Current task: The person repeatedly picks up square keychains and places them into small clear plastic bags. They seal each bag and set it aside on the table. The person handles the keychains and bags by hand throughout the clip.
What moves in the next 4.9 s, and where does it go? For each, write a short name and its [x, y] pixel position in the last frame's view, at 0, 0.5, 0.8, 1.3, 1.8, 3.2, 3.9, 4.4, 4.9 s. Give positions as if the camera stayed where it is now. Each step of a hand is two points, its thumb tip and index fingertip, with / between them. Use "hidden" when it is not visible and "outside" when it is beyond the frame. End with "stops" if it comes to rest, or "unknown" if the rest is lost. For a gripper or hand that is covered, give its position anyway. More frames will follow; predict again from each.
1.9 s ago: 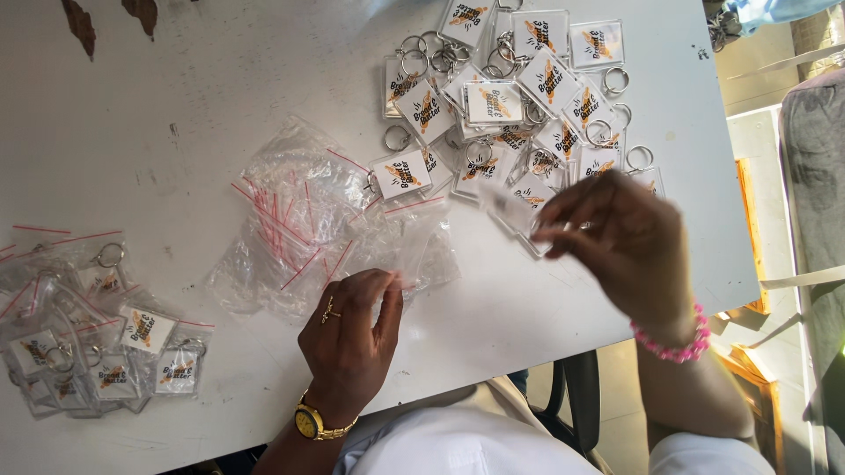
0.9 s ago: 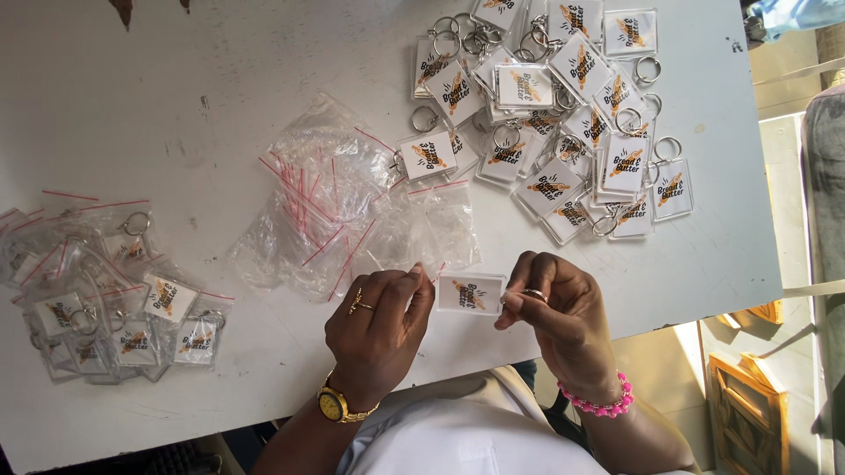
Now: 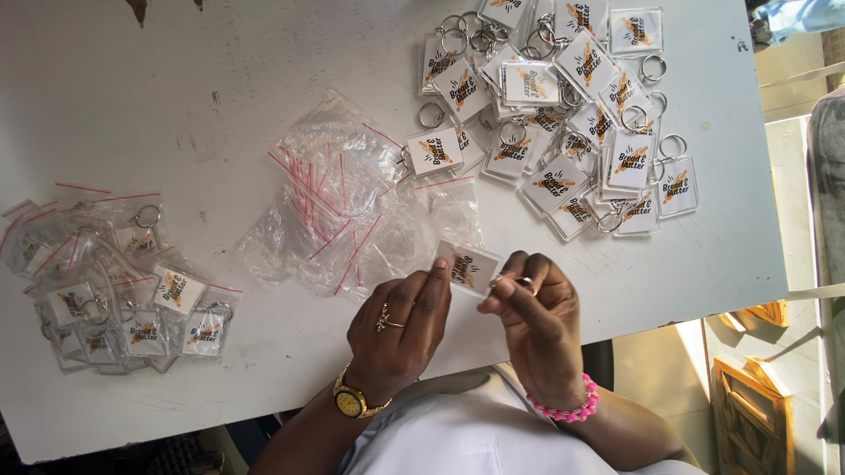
square acrylic keychain: [467, 269] [452, 258] [457, 268] [455, 284] [472, 296] [475, 305] [437, 354] [386, 326] [333, 324]
small clear zip bag: [446, 240] [451, 250] [457, 260] [458, 279] [475, 294] [480, 303] [443, 351] [398, 311] [345, 309]
left hand: [447, 272]/[440, 262] [438, 278]/[439, 273] [449, 286]/[446, 283] [455, 305]/[456, 300] [452, 295]/[462, 293] [449, 302]/[448, 299] [406, 359]/[406, 366] [350, 339]/[351, 335] [275, 350]/[277, 347]
right hand: [498, 287]/[528, 298] [472, 314]/[473, 293] [466, 294]/[489, 316] [479, 285]/[482, 287] [493, 296]/[501, 292] [474, 307]/[472, 300] [453, 345]/[444, 345] [415, 290]/[404, 291] [337, 333]/[348, 325]

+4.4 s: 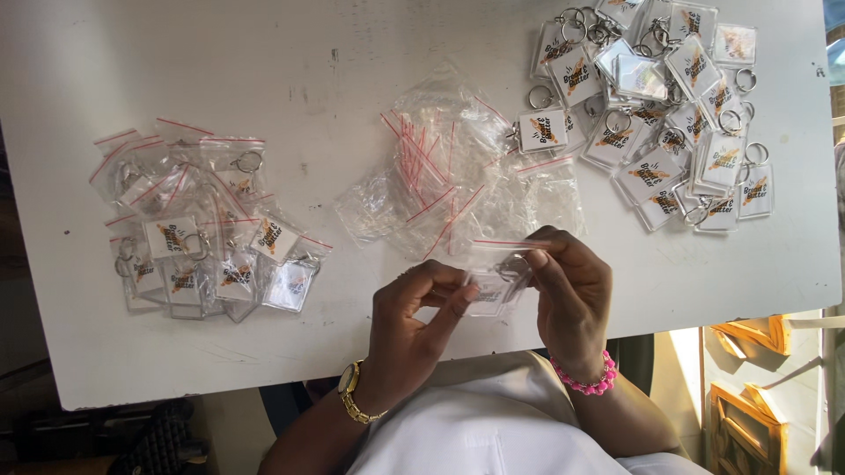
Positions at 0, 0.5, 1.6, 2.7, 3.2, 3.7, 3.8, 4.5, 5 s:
square acrylic keychain: [487, 289] [428, 285] [184, 236] stops
small clear zip bag: [499, 276] [441, 271] [188, 225] [182, 224] stops
small clear zip bag: hidden hidden hidden [421, 178] [456, 280] [560, 270] [570, 267] [597, 250] [584, 261]
left hand: [473, 290]/[468, 288] [393, 295]/[389, 295] [136, 263]/[126, 251] [363, 257]/[363, 222] [453, 289]/[442, 250] [528, 257]/[509, 224] [562, 272]/[565, 261] [586, 262]/[590, 256] [573, 261]/[578, 251]
right hand: [535, 251]/[518, 253] [441, 290]/[448, 285] [311, 305]/[313, 304] [438, 184]/[449, 193] [475, 290]/[471, 299] [590, 264]/[577, 282] [594, 265]/[580, 276] [592, 268]/[584, 268] [577, 271]/[587, 263]

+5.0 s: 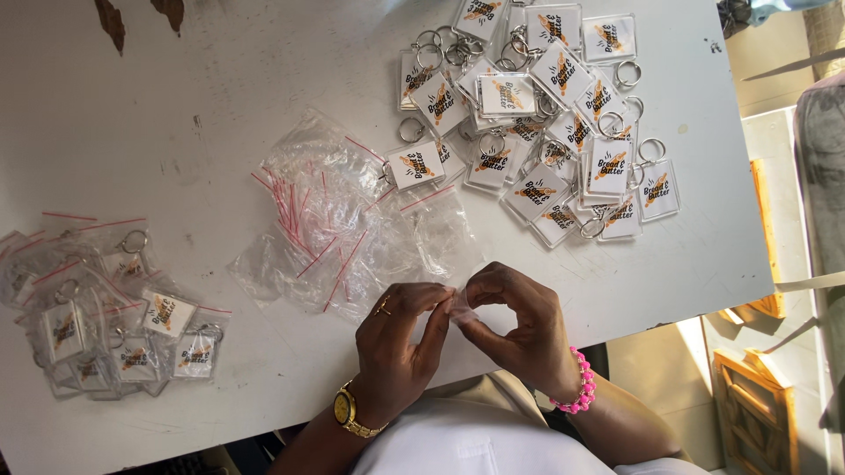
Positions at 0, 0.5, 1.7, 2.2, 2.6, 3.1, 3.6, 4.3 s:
small clear zip bag: [458, 301] [457, 289] [437, 262] [436, 257] [440, 256] [443, 260] [427, 264] [414, 271]
square acrylic keychain: [536, 193] [536, 193] [536, 193] [534, 206] [505, 309] [481, 303] [450, 294] [413, 268]
left hand: [444, 304]/[447, 293] [440, 310]/[454, 281] [419, 293]/[419, 294] [416, 284]/[414, 284] [423, 284]/[421, 279] [436, 294]/[435, 287] [418, 289]/[416, 287] [410, 304]/[405, 308]
right hand: [454, 311]/[464, 301] [449, 301]/[445, 300] [547, 196]/[558, 164] [528, 206]/[562, 185] [524, 296]/[534, 319] [497, 288]/[521, 321] [461, 299]/[477, 317] [460, 329]/[466, 302]

